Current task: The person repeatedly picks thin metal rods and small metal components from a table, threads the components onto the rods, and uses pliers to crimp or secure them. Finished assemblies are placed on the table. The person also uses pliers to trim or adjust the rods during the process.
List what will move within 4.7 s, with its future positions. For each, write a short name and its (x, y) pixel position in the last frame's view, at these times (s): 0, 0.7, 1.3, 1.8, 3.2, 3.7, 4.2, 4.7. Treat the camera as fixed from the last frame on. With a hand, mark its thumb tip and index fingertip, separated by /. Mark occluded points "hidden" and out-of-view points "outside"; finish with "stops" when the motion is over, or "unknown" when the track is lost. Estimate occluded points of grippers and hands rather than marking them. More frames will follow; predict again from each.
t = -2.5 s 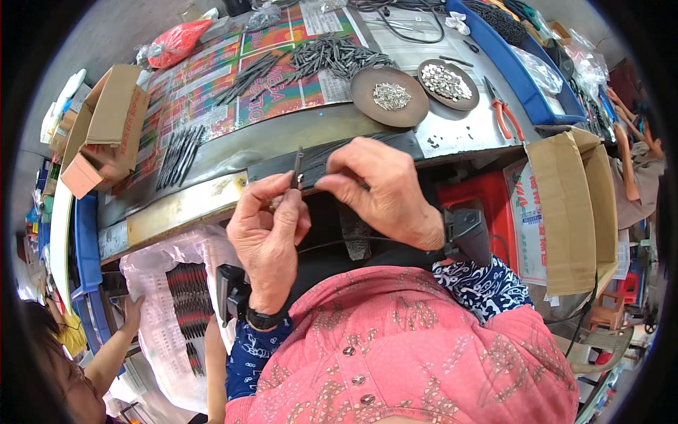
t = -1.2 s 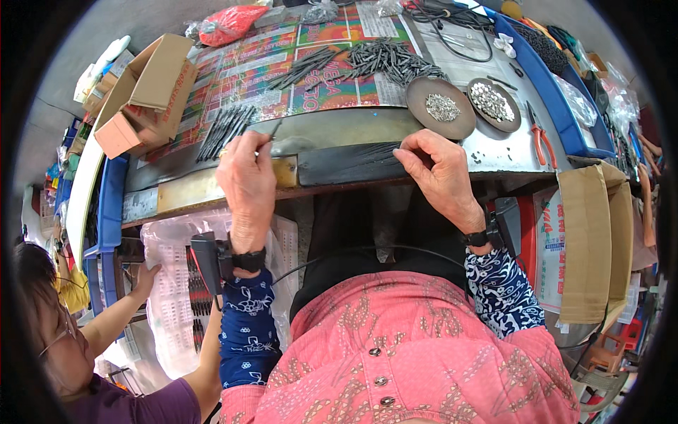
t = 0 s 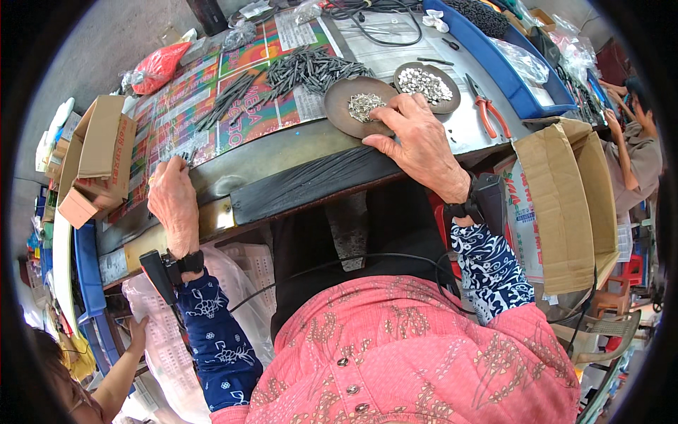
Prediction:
thin black rod: hidden hidden hidden (214, 102) (321, 217) (317, 216) (312, 211) (308, 208)
small metal pin: hidden hidden hidden (370, 127) (323, 194) (312, 197) (308, 200) (306, 198)
left hand: (185, 167)/(181, 165) (215, 121)/(211, 118) (227, 111)/(223, 109) (214, 105)/(208, 106) (327, 207)/(316, 200) (329, 220)/(317, 213) (326, 216)/(314, 213) (319, 216)/(307, 210)
right hand: (370, 141)/(377, 114) (378, 145)/(379, 126) (377, 148)/(375, 128) (377, 148)/(377, 121) (331, 182)/(330, 173) (319, 198)/(319, 187) (318, 199)/(322, 191) (314, 201)/(317, 195)

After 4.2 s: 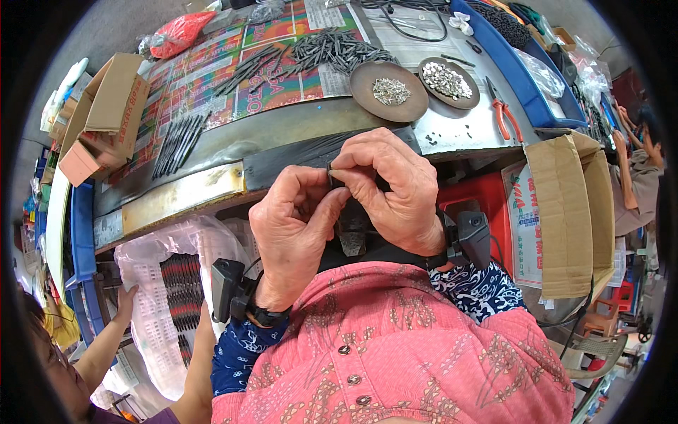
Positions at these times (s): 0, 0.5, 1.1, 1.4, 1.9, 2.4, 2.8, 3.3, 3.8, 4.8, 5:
thin black rod: (329, 181) (325, 179) (320, 178) (321, 178) (319, 179) (326, 189) (321, 178) (298, 177) (279, 170) (294, 180) (297, 181)
short black rod piece: hidden hidden hidden hidden hidden hidden hidden hidden hidden (329, 118) (330, 133)
left hand: (344, 188)/(331, 184) (336, 189)/(324, 181) (323, 188)/(315, 180) (324, 186)/(319, 180) (327, 191)/(316, 180) (327, 194)/(323, 184) (321, 183)/(322, 179) (295, 176)/(294, 189) (275, 173)/(279, 176) (286, 181)/(292, 186) (292, 181)/(295, 190)
right hand: (339, 169)/(346, 160) (335, 171)/(337, 165) (327, 173)/(332, 166) (329, 172)/(330, 166) (328, 177)/(336, 169) (326, 178)/(321, 171) (327, 174)/(325, 170) (329, 70)/(329, 66) (314, 68)/(312, 69) (334, 125)/(326, 113) (329, 144)/(324, 132)

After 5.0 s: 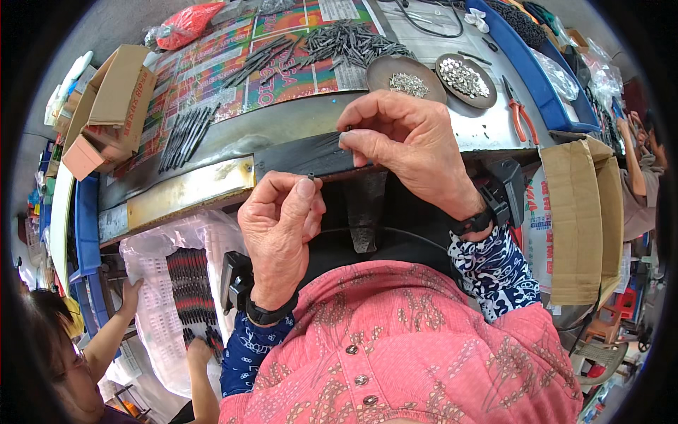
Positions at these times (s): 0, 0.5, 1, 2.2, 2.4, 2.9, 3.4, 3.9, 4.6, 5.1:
thin black rod: (311, 178) (314, 185) (315, 186) (316, 189) (316, 188) (317, 189) (312, 177) (300, 141) (320, 135) (327, 137)
red-handled pliers: (515, 108) (515, 108) (515, 108) (515, 108) (515, 108) (515, 108) (515, 108) (515, 104) (459, 77) (354, 111)
short black rod piece: (347, 129) (333, 166) (321, 175) (318, 179) (318, 178) (317, 181) (317, 164) (301, 127) (323, 123) (330, 127)
left hand: (306, 179)/(309, 188) (309, 189)/(313, 193) (305, 192)/(308, 201) (311, 194)/(311, 201) (310, 194)/(310, 201) (314, 195)/(311, 202) (309, 183)/(310, 187) (302, 148)/(304, 145) (322, 141)/(319, 138) (324, 139)/(322, 143)
right hand: (346, 140)/(341, 127) (336, 155)/(331, 148) (326, 158)/(320, 148) (322, 158)/(319, 152) (322, 158)/(322, 154) (318, 167)/(321, 161) (339, 145)/(343, 126) (507, 106)/(523, 103) (455, 116)/(470, 103) (375, 137)/(375, 113)

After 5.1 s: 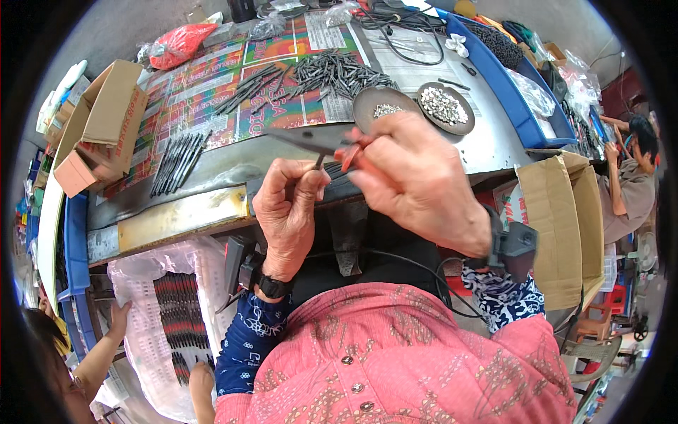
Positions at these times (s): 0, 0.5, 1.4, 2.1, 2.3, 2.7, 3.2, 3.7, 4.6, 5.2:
thin black rod: (317, 169) (317, 165) (320, 194) (322, 201) (320, 201) (311, 205) (306, 210) stops
red-handled pliers: (347, 149) (393, 121) (490, 119) (493, 132) stops
short black rod piece: (320, 159) (321, 156) (325, 176) (328, 179) (324, 178) (316, 182) (312, 186) (319, 190) (309, 186) (312, 189)
small silver cap: hidden hidden hidden hidden (436, 127) (323, 207) (309, 215) stops
left hand: (315, 171)/(312, 174) (317, 169)/(314, 170) (320, 201)/(315, 188) (316, 209)/(316, 197) (312, 210)/(313, 198) (305, 216)/(305, 201) (302, 220)/(302, 205) (307, 226)/(307, 210) (300, 223)/(300, 208) (303, 225)/(301, 210)
right hand: (363, 171)/(364, 149) (402, 142)/(403, 128) (472, 129)/(487, 124) (449, 132)/(452, 126) (440, 132)/(439, 127) (339, 207)/(338, 195) (318, 214)/(318, 206) (318, 216)/(331, 188) (311, 208)/(318, 201) (307, 199)/(327, 139)

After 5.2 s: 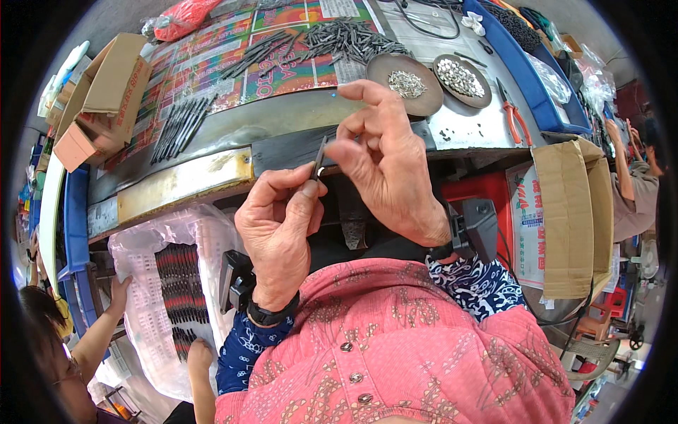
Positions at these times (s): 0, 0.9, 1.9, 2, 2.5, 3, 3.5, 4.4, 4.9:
thin black rod: (316, 173) (315, 161) (274, 162) (272, 162) (335, 121) (167, 123) (162, 125) hidden hidden
short black rod piece: (322, 148) (319, 146) (286, 148) (284, 150) (342, 116) hidden hidden hidden hidden
left hand: (311, 187)/(310, 170) (309, 184)/(307, 175) (268, 169)/(270, 160) (263, 169)/(266, 160) (319, 141)/(326, 135) (165, 125)/(162, 122) (154, 131)/(153, 126) (245, 126)/(242, 119) (252, 125)/(250, 120)
right hand: (316, 158)/(340, 96) (305, 169)/(328, 165) (346, 129)/(366, 132) (347, 128)/(367, 131) (345, 131)/(363, 132) (355, 136)/(373, 135) (422, 103)/(429, 102) (402, 118)/(413, 94) (404, 119)/(412, 94)

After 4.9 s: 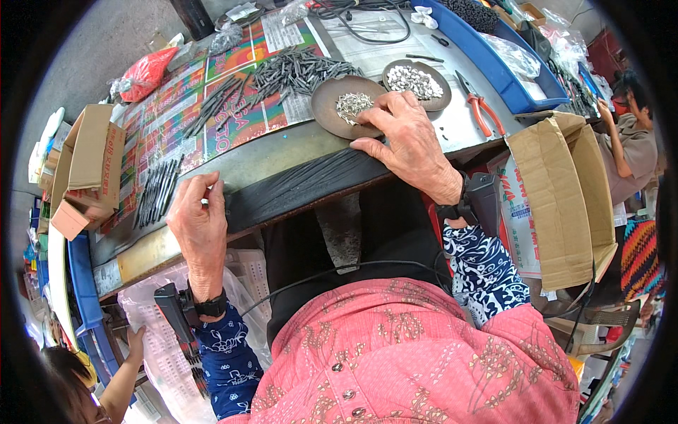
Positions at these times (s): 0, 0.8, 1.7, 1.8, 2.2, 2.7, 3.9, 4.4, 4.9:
thin black rod: hidden hidden hidden hidden (206, 111) (266, 161) (293, 215) stops
small metal pin: hidden hidden (368, 123) (367, 123) (366, 129) (331, 160) (295, 196) stops
left hand: (217, 182)/(214, 177) (208, 159)/(205, 156) (206, 126)/(199, 124) (208, 123)/(201, 121) (204, 119)/(197, 120) (271, 181)/(266, 163) (304, 233)/(287, 220) stops
right hand: (360, 143)/(364, 115) (371, 141)/(368, 131) (376, 140)/(377, 135) (376, 138)/(377, 133) (376, 133)/(378, 127) (340, 164)/(344, 154) (306, 200)/(310, 191) (302, 203)/(305, 193) (304, 203)/(310, 195)

